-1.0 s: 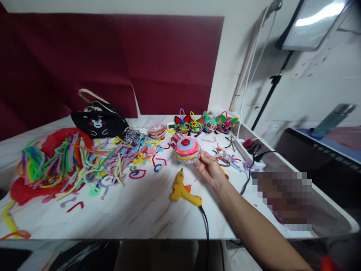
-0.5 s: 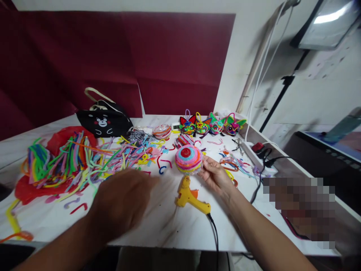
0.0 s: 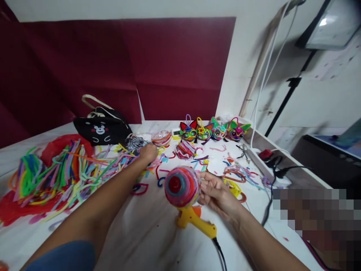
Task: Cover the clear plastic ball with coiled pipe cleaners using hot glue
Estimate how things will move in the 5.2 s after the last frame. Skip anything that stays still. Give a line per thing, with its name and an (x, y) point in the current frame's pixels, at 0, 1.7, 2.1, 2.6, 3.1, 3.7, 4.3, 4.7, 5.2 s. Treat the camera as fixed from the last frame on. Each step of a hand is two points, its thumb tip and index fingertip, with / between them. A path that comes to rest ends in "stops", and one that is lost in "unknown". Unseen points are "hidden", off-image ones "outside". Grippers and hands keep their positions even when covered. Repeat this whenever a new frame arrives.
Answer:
plastic ball wrapped in colorful pipe cleaners with red center: (182, 187) (176, 180) (154, 196) (162, 188) stops
yellow pipe cleaner: hidden hidden (144, 160) (151, 164) (156, 177) (163, 181) (166, 186) (170, 183) (174, 184)
right hand: (200, 186)/(195, 181) (192, 172)/(189, 169) (169, 181)/(166, 179) (164, 171)/(167, 168) (151, 176)/(164, 176) (165, 179)/(174, 178) (165, 197)/(162, 197) (171, 190)/(170, 193) (170, 185)/(172, 190)

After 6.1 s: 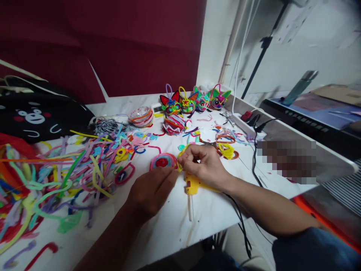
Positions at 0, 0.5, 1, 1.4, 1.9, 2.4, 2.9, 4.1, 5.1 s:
yellow pipe cleaner: (181, 159) (183, 155) (182, 159) (178, 161) (178, 160) (178, 156) (183, 152) (166, 140) (192, 126)
left hand: (172, 180)/(182, 175) (173, 159)/(178, 176) (177, 173)/(179, 174) (174, 178)/(181, 172) (173, 176)/(177, 176) (176, 163)/(176, 179) (180, 174)/(181, 176) unknown
right hand: (178, 161)/(182, 165) (181, 158)/(182, 164) (181, 156)/(185, 162) (173, 164)/(178, 166) (175, 171)/(179, 167) (174, 164)/(179, 168) (183, 146)/(188, 151) (198, 131)/(198, 130) (207, 122)/(206, 121)

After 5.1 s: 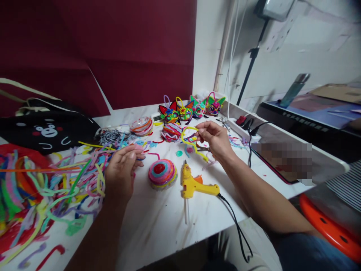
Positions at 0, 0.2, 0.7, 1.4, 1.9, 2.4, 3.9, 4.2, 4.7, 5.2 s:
yellow pipe cleaner: (185, 133) (170, 138) (166, 148) (179, 149) (177, 153) (173, 145) (176, 155) (175, 154) (179, 159) (178, 154)
left hand: (138, 153)/(136, 149) (153, 161)/(150, 148) (166, 160)/(167, 157) (166, 150)/(169, 151) (169, 160)/(178, 150) (157, 156)/(162, 147) (169, 157)/(170, 163) (171, 157)/(168, 165) (172, 160)/(175, 159) (167, 157)/(170, 153)
right hand: (198, 130)/(198, 128) (193, 134)/(193, 132) (190, 139)/(187, 137) (180, 167)/(172, 137) (178, 153)/(172, 153) (188, 142)/(180, 144) (181, 159)/(180, 160) (183, 154)/(181, 160) (182, 167)/(183, 168) (185, 159)/(186, 159)

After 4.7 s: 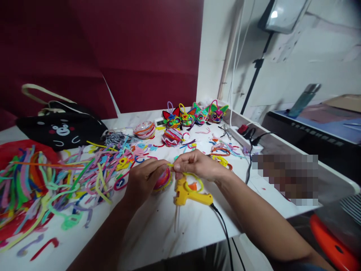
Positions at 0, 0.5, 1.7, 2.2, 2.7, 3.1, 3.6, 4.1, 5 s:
yellow pipe cleaner: (171, 165) (172, 160) (170, 158) (169, 159) (172, 155) (173, 155) (165, 157) (171, 153) (162, 165)
left hand: (165, 165)/(169, 164) (161, 162)/(165, 158) (165, 165)/(161, 158) (159, 162)/(152, 156) (159, 161)/(159, 156) (157, 160)/(158, 162) (151, 155)/(146, 157) (153, 159)/(153, 161) (141, 148)/(140, 157)
right hand: (172, 173)/(175, 174) (177, 166)/(178, 166) (177, 157)/(177, 162) (179, 157)/(180, 164) (181, 154)/(182, 160) (181, 153)/(183, 160) (178, 160)/(180, 167) (182, 152)/(184, 160) (174, 170)/(174, 178)

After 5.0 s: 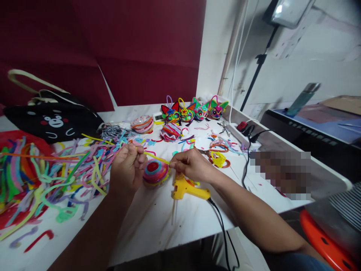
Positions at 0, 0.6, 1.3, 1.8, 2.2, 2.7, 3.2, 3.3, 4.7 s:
yellow pipe cleaner: (160, 159) (155, 158) (152, 158) (150, 154) (150, 151) (149, 148) (150, 149) (152, 145) (155, 152)
left hand: (138, 142)/(137, 150) (128, 139)/(126, 148) (116, 140)/(119, 147) (110, 139)/(112, 147) (109, 140)/(112, 147) (106, 142)/(107, 146) (127, 153)/(119, 140) (144, 159)/(144, 148) (141, 146)/(142, 152)
right hand: (172, 164)/(172, 172) (171, 168)/(173, 174) (175, 167)/(171, 171) (174, 159)/(175, 165) (179, 157)/(177, 162) (178, 150)/(176, 156) (177, 151)/(176, 156) (178, 153)/(176, 157) (178, 161)/(177, 162)

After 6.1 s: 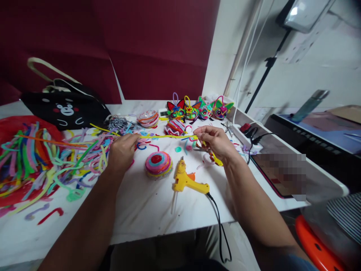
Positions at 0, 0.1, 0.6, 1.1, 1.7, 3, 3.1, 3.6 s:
plastic ball wrapped in colorful pipe cleaners with red center: (159, 164) (159, 164) (159, 164) (159, 164) (160, 161) (176, 130) (174, 131) (154, 132)
yellow pipe cleaner: (168, 136) (169, 135) (170, 132) (191, 118) (182, 132) stops
left hand: (136, 140)/(142, 140) (136, 142)/(144, 140) (144, 139)/(144, 130) (153, 147)/(147, 138) (165, 170)/(154, 147) (172, 139)/(171, 137) (169, 138)/(165, 139) (150, 138)/(145, 137)
right hand: (198, 136)/(195, 133) (201, 134)/(198, 131) (200, 129)/(200, 127) (193, 135)/(194, 132) (187, 151)/(186, 146) (174, 149)/(179, 147) (173, 149)/(178, 150) (193, 148)/(187, 148)

